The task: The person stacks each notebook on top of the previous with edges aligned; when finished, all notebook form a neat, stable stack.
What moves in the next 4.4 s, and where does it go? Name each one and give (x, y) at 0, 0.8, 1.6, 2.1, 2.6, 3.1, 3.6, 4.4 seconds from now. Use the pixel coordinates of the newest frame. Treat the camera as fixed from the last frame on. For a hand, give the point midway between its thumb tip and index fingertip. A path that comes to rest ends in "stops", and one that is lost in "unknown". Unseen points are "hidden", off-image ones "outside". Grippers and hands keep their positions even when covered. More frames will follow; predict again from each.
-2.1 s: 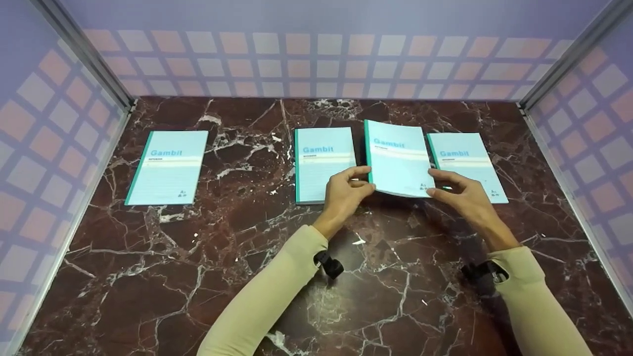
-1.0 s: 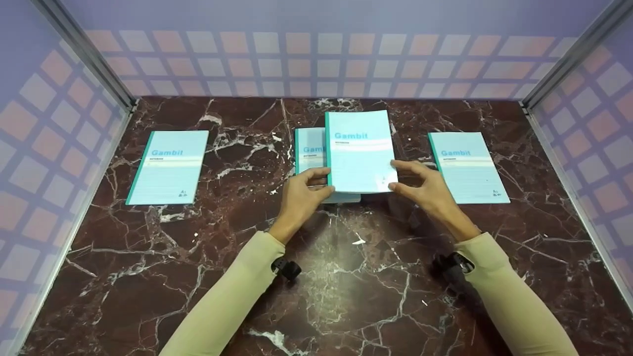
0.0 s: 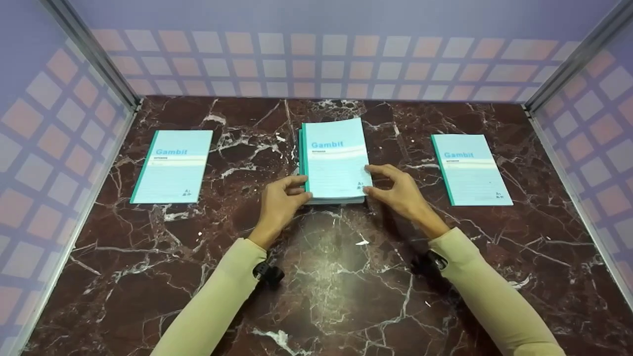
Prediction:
left hand: (307, 183) (301, 185) (302, 189) (301, 189) (301, 190) (301, 190) (290, 185) (225, 171)
right hand: (361, 175) (355, 179) (356, 185) (358, 188) (358, 188) (357, 188) (355, 177) (307, 168)

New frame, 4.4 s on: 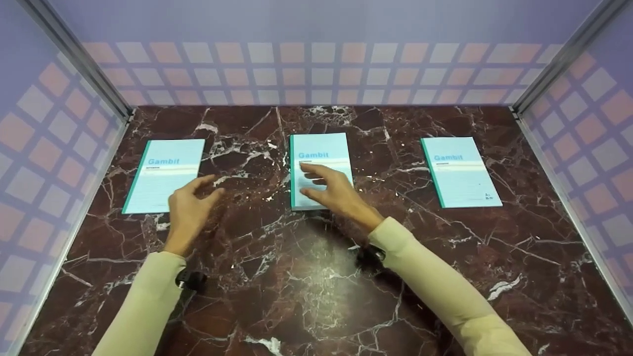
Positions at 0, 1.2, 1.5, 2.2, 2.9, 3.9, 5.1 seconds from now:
light blue Gambit notebook: (165, 174) (165, 174) (166, 176) (171, 174) (173, 174) (203, 165) (294, 148)
left hand: (217, 179) (130, 189) (127, 196) (135, 200) (139, 194) (171, 186) (262, 173)
right hand: (297, 175) (227, 186) (213, 189) (196, 196) (208, 190) (235, 173) (323, 161)

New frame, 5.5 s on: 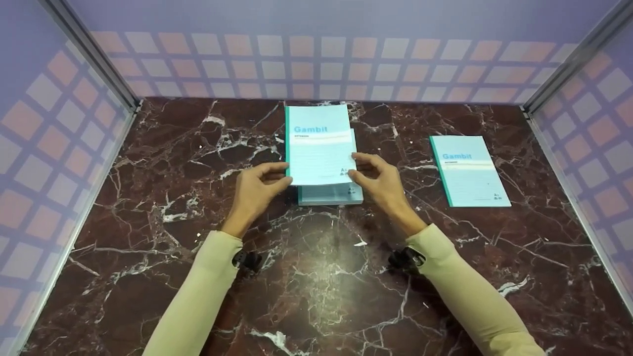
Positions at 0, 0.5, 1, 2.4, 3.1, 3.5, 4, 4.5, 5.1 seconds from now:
light blue Gambit notebook: (320, 144) (332, 152) (331, 161) stops
left hand: (287, 168) (300, 173) (301, 182) (298, 190) (299, 190) (313, 175) (358, 165) (391, 173) (426, 187)
right hand: (347, 161) (358, 167) (355, 177) (354, 188) (354, 189) (373, 180) (415, 171) (454, 172) (484, 180)

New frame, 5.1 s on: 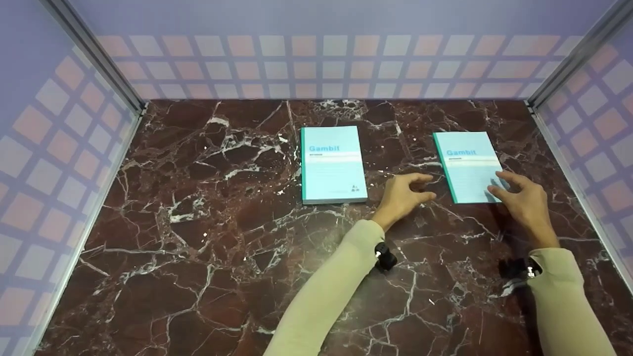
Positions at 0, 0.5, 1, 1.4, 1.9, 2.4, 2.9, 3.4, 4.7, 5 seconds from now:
light blue Gambit notebook: (473, 166) (473, 166) (472, 167) (469, 167) (463, 169) (461, 168) (450, 163) (422, 153) (343, 154) (335, 157)
left hand: (430, 184) (446, 191) (454, 197) (448, 190) (446, 183) (436, 177) (418, 172) (389, 171) (313, 181) (306, 183)
right hand: (489, 176) (497, 183) (493, 186) (494, 187) (491, 189) (489, 188) (480, 179) (453, 171) (372, 171) (365, 174)

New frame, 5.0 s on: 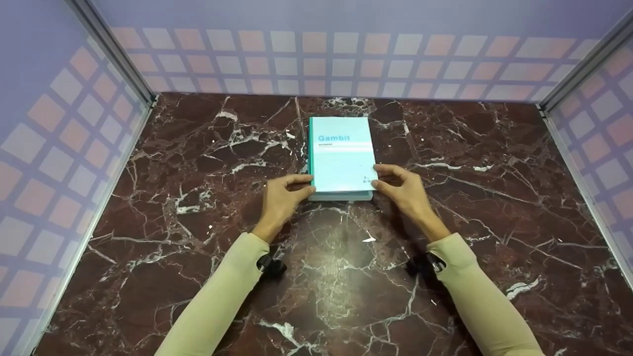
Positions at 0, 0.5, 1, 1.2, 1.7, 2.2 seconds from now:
right hand: (371, 173) (366, 176) (365, 179) (367, 181) stops

